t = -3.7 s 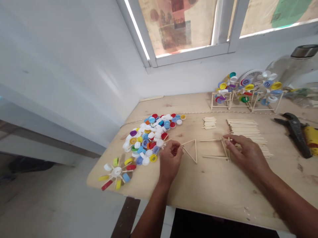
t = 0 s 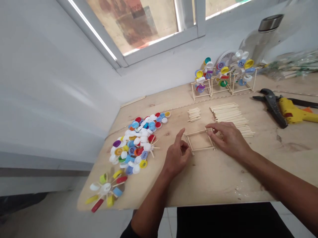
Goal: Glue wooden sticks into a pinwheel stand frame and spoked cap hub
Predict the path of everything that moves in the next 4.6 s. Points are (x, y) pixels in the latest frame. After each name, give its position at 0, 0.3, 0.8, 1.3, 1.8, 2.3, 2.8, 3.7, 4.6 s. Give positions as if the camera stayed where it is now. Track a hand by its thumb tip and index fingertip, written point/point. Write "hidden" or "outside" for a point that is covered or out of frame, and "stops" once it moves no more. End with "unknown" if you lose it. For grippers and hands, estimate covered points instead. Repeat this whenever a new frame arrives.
wooden stick stand frame with two prongs: (203, 139) (203, 140) (203, 139) (200, 140) (201, 134) (203, 132) (204, 131) stops
right hand: (209, 133)/(206, 129) (209, 133)/(206, 129) (209, 132)/(206, 129) (210, 145)/(203, 137) (195, 150)/(191, 148) (194, 146)/(192, 146) (193, 144)/(191, 142) (193, 144)/(189, 140) (193, 143)/(190, 139)

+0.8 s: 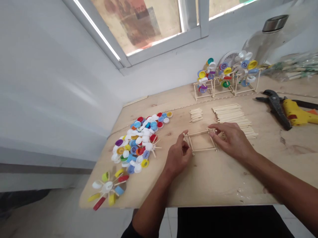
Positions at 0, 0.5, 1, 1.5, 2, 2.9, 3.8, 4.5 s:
wooden stick stand frame with two prongs: (205, 140) (202, 141) (203, 134) (205, 133) (205, 132) (207, 131) stops
right hand: (211, 133)/(208, 129) (212, 145)/(205, 138) (197, 150)/(193, 148) (196, 146)/(193, 146) (195, 144)/(192, 142) stops

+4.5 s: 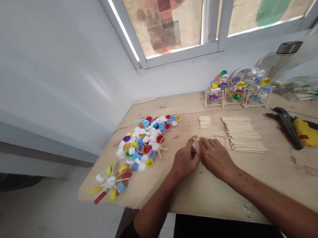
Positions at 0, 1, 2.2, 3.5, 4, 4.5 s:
wooden stick stand frame with two prongs: (217, 139) (213, 147) stops
right hand: (203, 151)/(200, 147) (237, 125)/(231, 122) (224, 147)/(232, 155) (220, 148)/(227, 157) stops

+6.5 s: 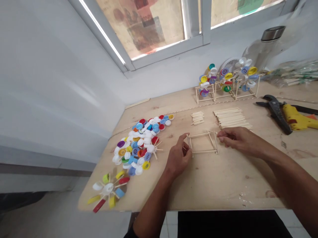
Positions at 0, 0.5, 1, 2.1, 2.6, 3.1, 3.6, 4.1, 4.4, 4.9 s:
yellow hot glue gun: (297, 118) (297, 118) (297, 118) (297, 118) (296, 118) (297, 118) outside outside outside (232, 135)
left hand: (189, 151)/(189, 135) (189, 151)/(189, 135) (189, 151)/(189, 136) (191, 148)/(189, 136) (191, 148)/(189, 136) (191, 148)/(189, 136) (191, 147)/(189, 136) (190, 146)/(189, 135) stops
right hand: (220, 141)/(221, 143) (221, 140)/(220, 143) (221, 140)/(220, 143) (305, 115)/(303, 112) (305, 123)/(298, 116) (308, 125)/(301, 117) outside outside (316, 84)/(304, 76) (232, 147)/(230, 150)

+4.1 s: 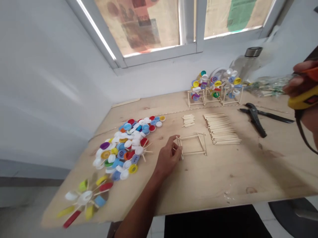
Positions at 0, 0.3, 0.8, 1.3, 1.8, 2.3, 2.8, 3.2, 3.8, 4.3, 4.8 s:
yellow hot glue gun: (307, 91) (298, 81) (220, 137) (209, 150) (202, 154) stops
right hand: outside/(295, 67) (284, 96)/(276, 89) (220, 148)/(218, 151) (211, 163)/(210, 162) (205, 166)/(209, 165) (202, 163)/(208, 164) stops

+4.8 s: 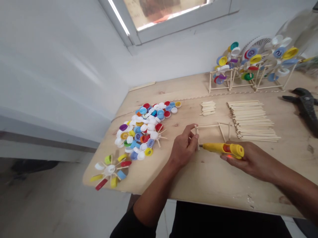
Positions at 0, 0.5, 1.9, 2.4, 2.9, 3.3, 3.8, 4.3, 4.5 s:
yellow hot glue gun: (225, 149) (224, 149) (231, 143) (239, 137) (238, 118) (238, 103) (227, 133) (217, 133) (216, 133)
right hand: (222, 157)/(228, 159) (222, 157)/(227, 159) (226, 153)/(226, 154) (233, 148)/(237, 149) unknown

